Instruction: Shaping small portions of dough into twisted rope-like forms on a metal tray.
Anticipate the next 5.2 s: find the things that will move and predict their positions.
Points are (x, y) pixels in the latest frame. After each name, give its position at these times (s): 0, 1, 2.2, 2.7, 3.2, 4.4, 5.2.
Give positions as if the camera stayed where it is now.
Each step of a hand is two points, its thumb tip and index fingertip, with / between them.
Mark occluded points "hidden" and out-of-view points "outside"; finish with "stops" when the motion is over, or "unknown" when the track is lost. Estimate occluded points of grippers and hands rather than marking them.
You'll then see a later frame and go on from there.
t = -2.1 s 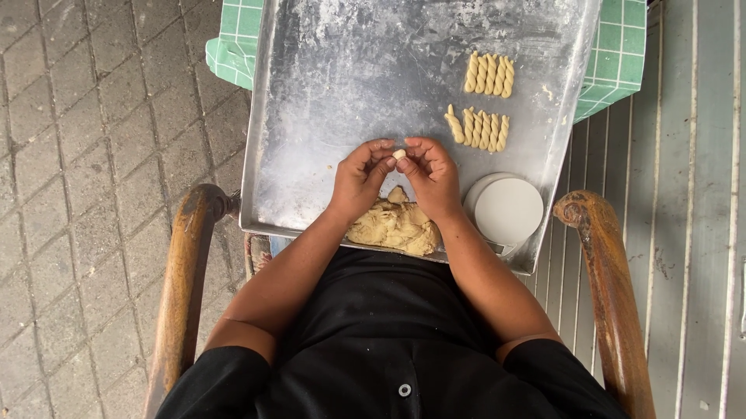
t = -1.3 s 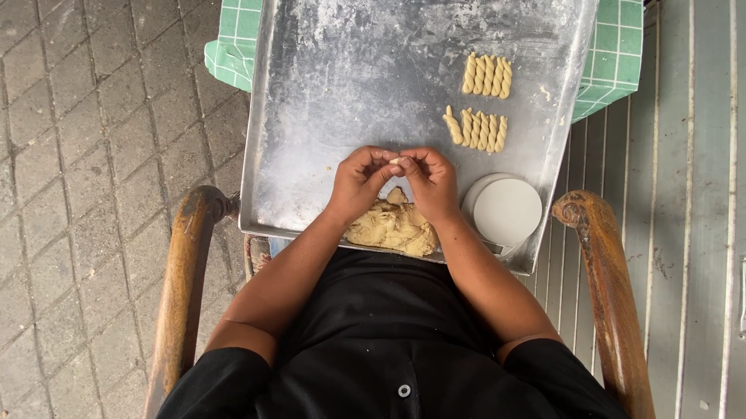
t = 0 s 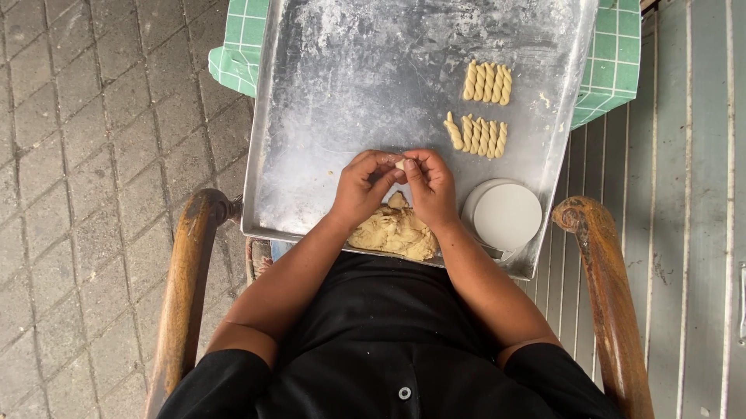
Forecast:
small piece of dough: (401, 164) (399, 162) hidden hidden hidden hidden (384, 171)
left hand: (404, 174)/(400, 161) (401, 170)/(398, 159) (292, 139)/(376, 100) (329, 160)/(371, 96) (397, 162)/(376, 120) (337, 133)/(382, 80) (322, 121)/(412, 101)
right hand: (410, 162)/(407, 155) (407, 163)/(407, 156) (314, 215)/(338, 114) (354, 155)/(384, 61) (303, 239)/(313, 145) (331, 159)/(354, 59) (420, 154)/(415, 119)

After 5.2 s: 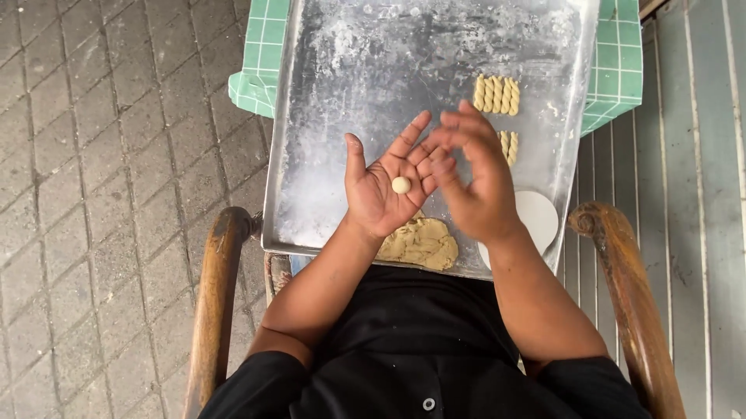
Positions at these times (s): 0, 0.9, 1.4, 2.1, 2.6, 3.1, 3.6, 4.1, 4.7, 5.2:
small piece of dough: (401, 185) (408, 186) hidden hidden (403, 182) (401, 165) (398, 147) (398, 162) (397, 179) (389, 172)
left hand: (342, 140)/(426, 118) (351, 136)/(438, 119) (348, 139)/(433, 125) (356, 187)/(393, 126) (338, 158)/(410, 115) (356, 176)/(388, 115) (322, 144)/(399, 101) (352, 185)/(395, 117) (320, 141)/(404, 89) (332, 167)/(360, 99)
right hand: (439, 168)/(432, 135) (496, 191)/(495, 98) (370, 187)/(399, 92) (371, 190)/(466, 104) (440, 116)/(461, 49) (370, 174)/(433, 99) (421, 99)/(436, 39) (408, 169)/(443, 86) (429, 142)/(466, 31) (395, 168)/(423, 75)

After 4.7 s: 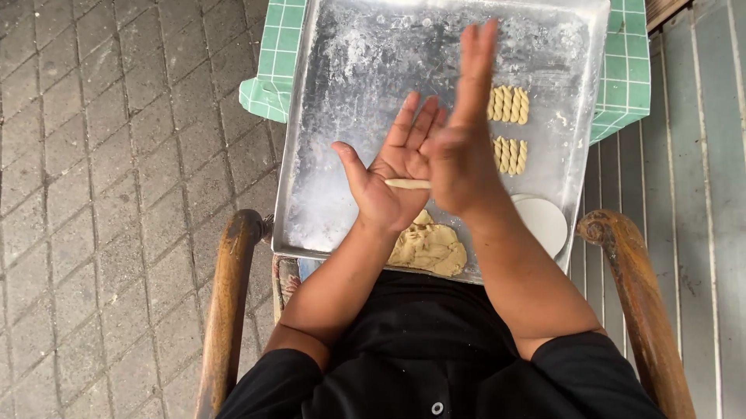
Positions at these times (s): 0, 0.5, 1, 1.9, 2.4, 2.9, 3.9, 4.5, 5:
small piece of dough: (408, 184) (398, 178) (391, 173) (395, 169) (397, 167) (393, 163) (384, 155) stops
left hand: (334, 146)/(415, 97) (346, 171)/(373, 106) (329, 146)/(400, 115) (347, 164)/(392, 109) (331, 150)/(403, 113) (330, 153)/(380, 101) (316, 135)/(383, 87) (327, 145)/(391, 104) (321, 149)/(391, 98)
right hand: (444, 147)/(480, 42) (409, 172)/(436, 83) (406, 109)/(409, 80) (399, 108)/(434, 56) (421, 69)/(434, 40) (395, 109)/(435, 49) (383, 67)/(403, 33) (383, 103)/(393, 75) (384, 76)/(405, 30)

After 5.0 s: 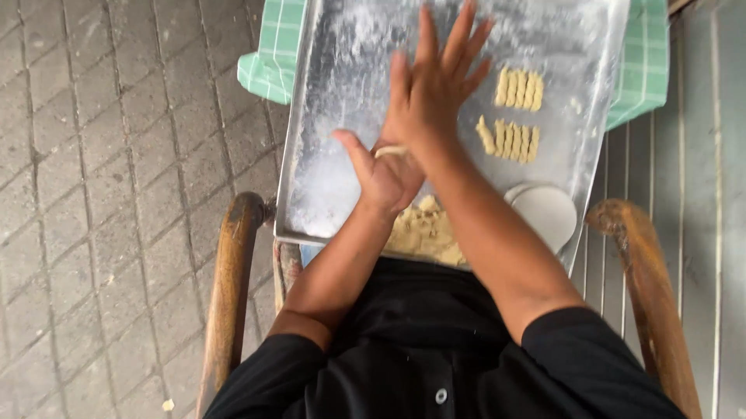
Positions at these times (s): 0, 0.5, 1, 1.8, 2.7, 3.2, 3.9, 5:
small piece of dough: (393, 150) (393, 155) (387, 164) (398, 162) (410, 168) (392, 159) hidden hidden
left hand: (331, 137)/(405, 84) (337, 129)/(416, 105) (343, 138)/(402, 81) (347, 134)/(422, 109) (347, 139)/(418, 101) (346, 141)/(417, 97) (352, 155)/(409, 100) (342, 160)/(415, 111)
right hand: (399, 61)/(423, 12) (395, 164)/(398, 152) (407, 106)/(432, 56) (415, 159)/(412, 151) (410, 133)/(413, 108) (403, 99)/(434, 35) (393, 102)/(404, 53) (366, 135)/(378, 59)

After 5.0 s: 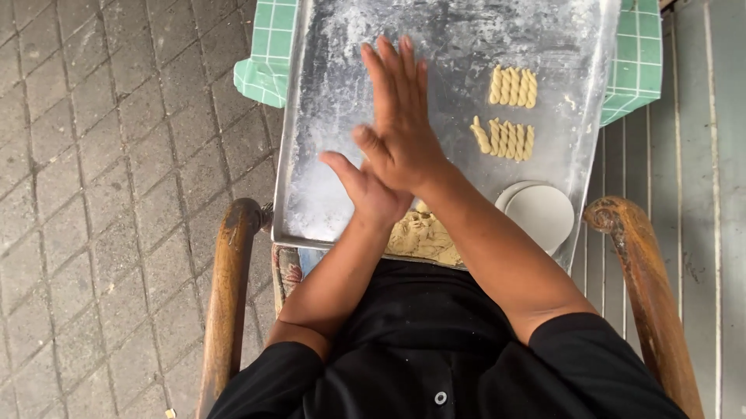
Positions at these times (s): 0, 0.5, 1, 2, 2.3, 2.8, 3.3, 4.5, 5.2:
small piece of dough: hidden (398, 153) hidden hidden (414, 149) (429, 142) (483, 111) (462, 112) (465, 112)
left hand: (335, 161)/(408, 109) (324, 141)/(405, 91) (324, 152)/(395, 92) (339, 168)/(392, 101) (324, 139)/(405, 95) (373, 121)/(420, 93) (480, 114)/(489, 96) (467, 87)/(474, 86) (469, 93)/(472, 92)
right hand: (357, 136)/(367, 58) (456, 43)/outside (388, 87)/(423, 27) (397, 82)/(434, 17) (446, 57)/(421, 40) (447, 148)/(445, 142) (492, 124)/(492, 115) (450, 115)/(461, 105) (447, 124)/(471, 115)

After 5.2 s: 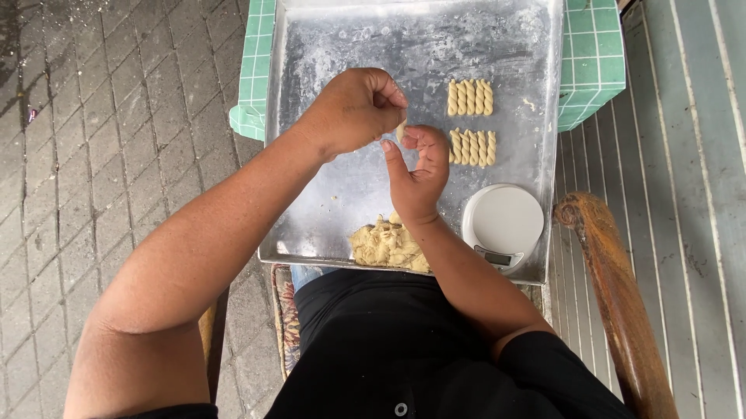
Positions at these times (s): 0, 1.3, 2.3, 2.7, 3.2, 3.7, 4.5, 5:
small piece of dough: (401, 130) (396, 138) (379, 177) (375, 177) (379, 181) (382, 174) (377, 179) (387, 178)
left hand: (400, 114)/(403, 112) (392, 120)/(394, 120) (370, 168)/(372, 160) (373, 170)/(374, 160) (373, 170)/(372, 163) (374, 181)/(377, 168) (377, 185)/(376, 170) (378, 186)/(379, 170)
right hand: (389, 143)/(408, 132) (390, 136)/(398, 132) (388, 170)/(391, 160) (391, 171)/(390, 166) (374, 183)/(377, 168) (390, 177)/(396, 166) (386, 184)/(388, 169) (391, 181)/(397, 167)

